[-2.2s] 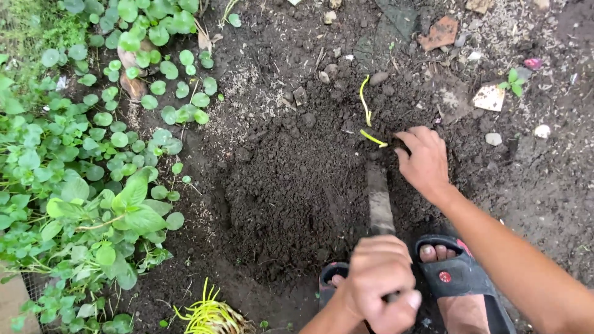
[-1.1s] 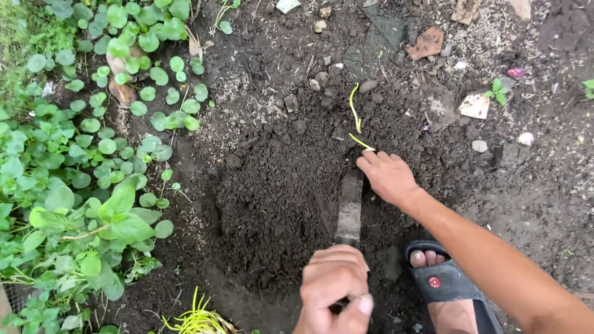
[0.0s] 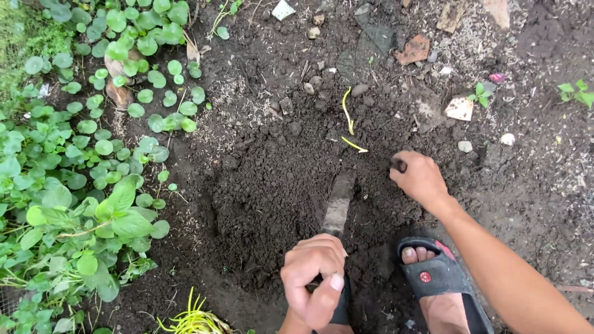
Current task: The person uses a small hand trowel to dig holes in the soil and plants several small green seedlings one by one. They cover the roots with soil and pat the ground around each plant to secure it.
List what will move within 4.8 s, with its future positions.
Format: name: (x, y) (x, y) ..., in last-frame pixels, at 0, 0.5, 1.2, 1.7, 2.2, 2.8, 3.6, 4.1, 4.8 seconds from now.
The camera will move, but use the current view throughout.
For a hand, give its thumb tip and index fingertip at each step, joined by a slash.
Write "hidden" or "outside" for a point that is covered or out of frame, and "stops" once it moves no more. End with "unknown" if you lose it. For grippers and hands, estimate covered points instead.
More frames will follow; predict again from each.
metal hand trowel with tubular handle: (333, 227) (333, 224) (329, 223) (326, 219) (327, 220) (318, 224) (385, 216) (417, 213) (386, 201)
left hand: (342, 270)/(338, 287) (343, 271)/(334, 286) (337, 268)/(330, 283) (331, 261)/(325, 278) (334, 264)/(327, 280) (320, 268)/(317, 281) (389, 268)/(380, 281) (449, 267)/(433, 273) (382, 234)/(387, 251)
right hand: (394, 172)/(392, 167) (372, 169)/(375, 165) (364, 181)/(369, 159) (374, 149)/(376, 143) (360, 155)/(380, 144) (389, 173)/(389, 159) (418, 182)/(411, 167) (415, 174)/(395, 149) (383, 189)/(376, 177)

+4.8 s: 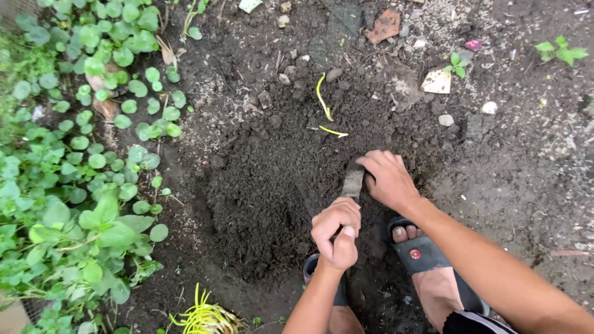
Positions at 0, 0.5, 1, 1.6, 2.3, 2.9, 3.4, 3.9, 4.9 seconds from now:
metal hand trowel with tubular handle: (351, 190) (366, 175) (354, 140) (368, 146) hidden hidden hidden hidden hidden
yellow-green seedling with forked shoot and roots: hidden hidden hidden hidden hidden hidden (222, 308) (223, 298) outside
left hand: (348, 223)/(357, 238) (374, 205)/(379, 222) (341, 115)/(350, 136) (302, 224)/(299, 213) (247, 294)/(246, 292) (239, 319)/(240, 317) (237, 320)/(236, 317) (236, 318)/(234, 316) outside
right hand: (368, 175)/(360, 164) (368, 161)/(367, 168) (361, 143)/(362, 146) (370, 156)/(374, 155) (218, 291)/(218, 291) (230, 310)/(233, 304) (225, 318)/(233, 313) (228, 303)/(237, 298) outside

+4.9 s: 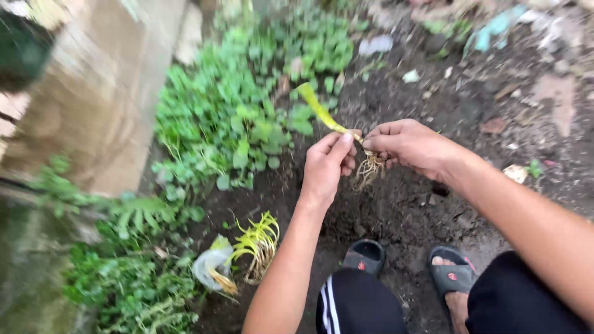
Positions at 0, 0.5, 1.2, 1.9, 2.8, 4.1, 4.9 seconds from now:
yellow-green seedling with forked shoot and roots: (340, 128) (417, 121) (403, 134) (400, 143) (396, 144) (391, 146) (391, 144)
left hand: (349, 136)/(358, 136) (433, 134)/(439, 139) (414, 145)/(420, 146) (400, 165)/(404, 162) (397, 151)/(399, 150) (384, 156)/(390, 156) (382, 154)/(388, 154)
right hand: (368, 145)/(370, 149) (440, 152)/(432, 157) (421, 168)/(411, 166) (411, 171)/(404, 170) (408, 174)/(404, 170) (404, 172)/(399, 170) (407, 169)/(400, 169)

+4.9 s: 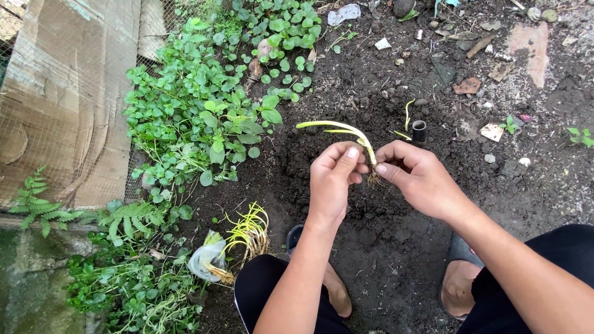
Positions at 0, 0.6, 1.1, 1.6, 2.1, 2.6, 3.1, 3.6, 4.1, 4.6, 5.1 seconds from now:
yellow-green seedling with forked shoot and roots: (363, 137) (359, 142) (360, 140) (353, 152) (373, 126) (381, 117) (398, 97) (399, 97) (398, 99) (391, 110) (387, 125)
left hand: (354, 148)/(361, 148) (360, 152)/(366, 150) (359, 152)/(365, 153) (346, 152)/(353, 155) (359, 155)/(367, 154) (357, 154)/(368, 149) (388, 181)/(388, 178) (374, 179)/(387, 169) (365, 175)/(380, 161) (362, 168)/(365, 162) (391, 174)/(387, 164)
right hand: (380, 163)/(373, 163) (379, 164)/(371, 164) (374, 164)/(369, 161) (369, 169)/(364, 169) (384, 153)/(377, 151) (390, 147)/(385, 145) (409, 131)/(401, 131) (405, 134)/(400, 132) (403, 134)/(398, 133) (398, 139)/(394, 138) (387, 149)/(385, 149)

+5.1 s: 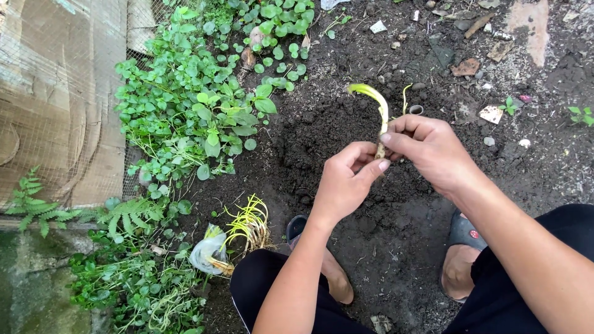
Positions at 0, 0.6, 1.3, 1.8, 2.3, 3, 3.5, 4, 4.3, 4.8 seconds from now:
metal hand trowel with tubular handle: (416, 111) (416, 111) (416, 111) (416, 111) (416, 111) (416, 111) (416, 111) (416, 111) (420, 119) (425, 129)
yellow-green seedling with forked shoot and roots: (383, 111) (401, 111) (403, 106) (382, 115) (384, 115) (423, 137) (424, 134) (444, 102) (434, 95) (422, 97)
left hand: (388, 162)/(384, 152) (389, 171)/(379, 131) (372, 169)/(366, 134) (383, 158)/(380, 154) (382, 158)/(381, 154) (410, 184)/(403, 182) (409, 179)/(403, 178) (421, 144)/(426, 127) (401, 137)/(408, 124) (398, 136)/(401, 126)
right hand: (383, 136)/(382, 137) (385, 135)/(388, 134) (390, 135)/(392, 132) (380, 145)/(377, 136) (380, 138)/(377, 135) (412, 166)/(410, 160) (411, 166)/(416, 163) (417, 140)/(422, 117) (410, 126)/(411, 118) (400, 128)/(402, 124)

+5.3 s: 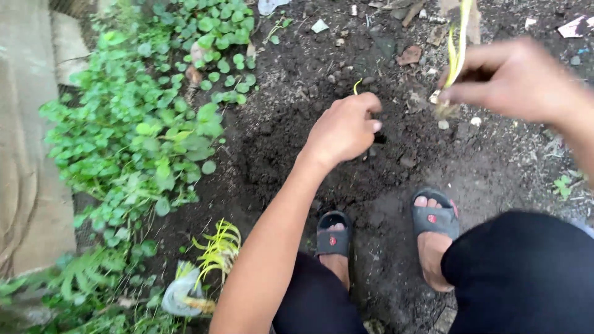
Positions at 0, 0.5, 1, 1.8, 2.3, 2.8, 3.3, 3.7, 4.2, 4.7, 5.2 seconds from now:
metal hand trowel with tubular handle: (379, 137) (362, 122) (349, 111) (346, 117) (346, 111) (354, 117) (337, 115) (350, 114) stops
yellow-green seedling with forked shoot and roots: (455, 67) (392, 119) (383, 123) (382, 118) stops
left hand: (374, 125)/(379, 114) (384, 98)/(386, 97) (356, 105)/(358, 113) (345, 122)/(343, 135) (341, 118)/(340, 133) (355, 122)/(354, 135) (329, 121)/(330, 137) (353, 122)/(352, 134) (352, 123)/(349, 132) (349, 123)/(347, 129) (344, 123)/(342, 131)
right hand: (445, 98)/(443, 90) (387, 140)/(390, 139) (382, 140)/(384, 140) (379, 139)/(380, 139) (378, 137)/(379, 136) (386, 138)/(379, 137) (395, 148)/(379, 129) (392, 146)/(379, 138) (391, 149)/(383, 146) (400, 152)/(386, 135) (394, 145)/(399, 135)

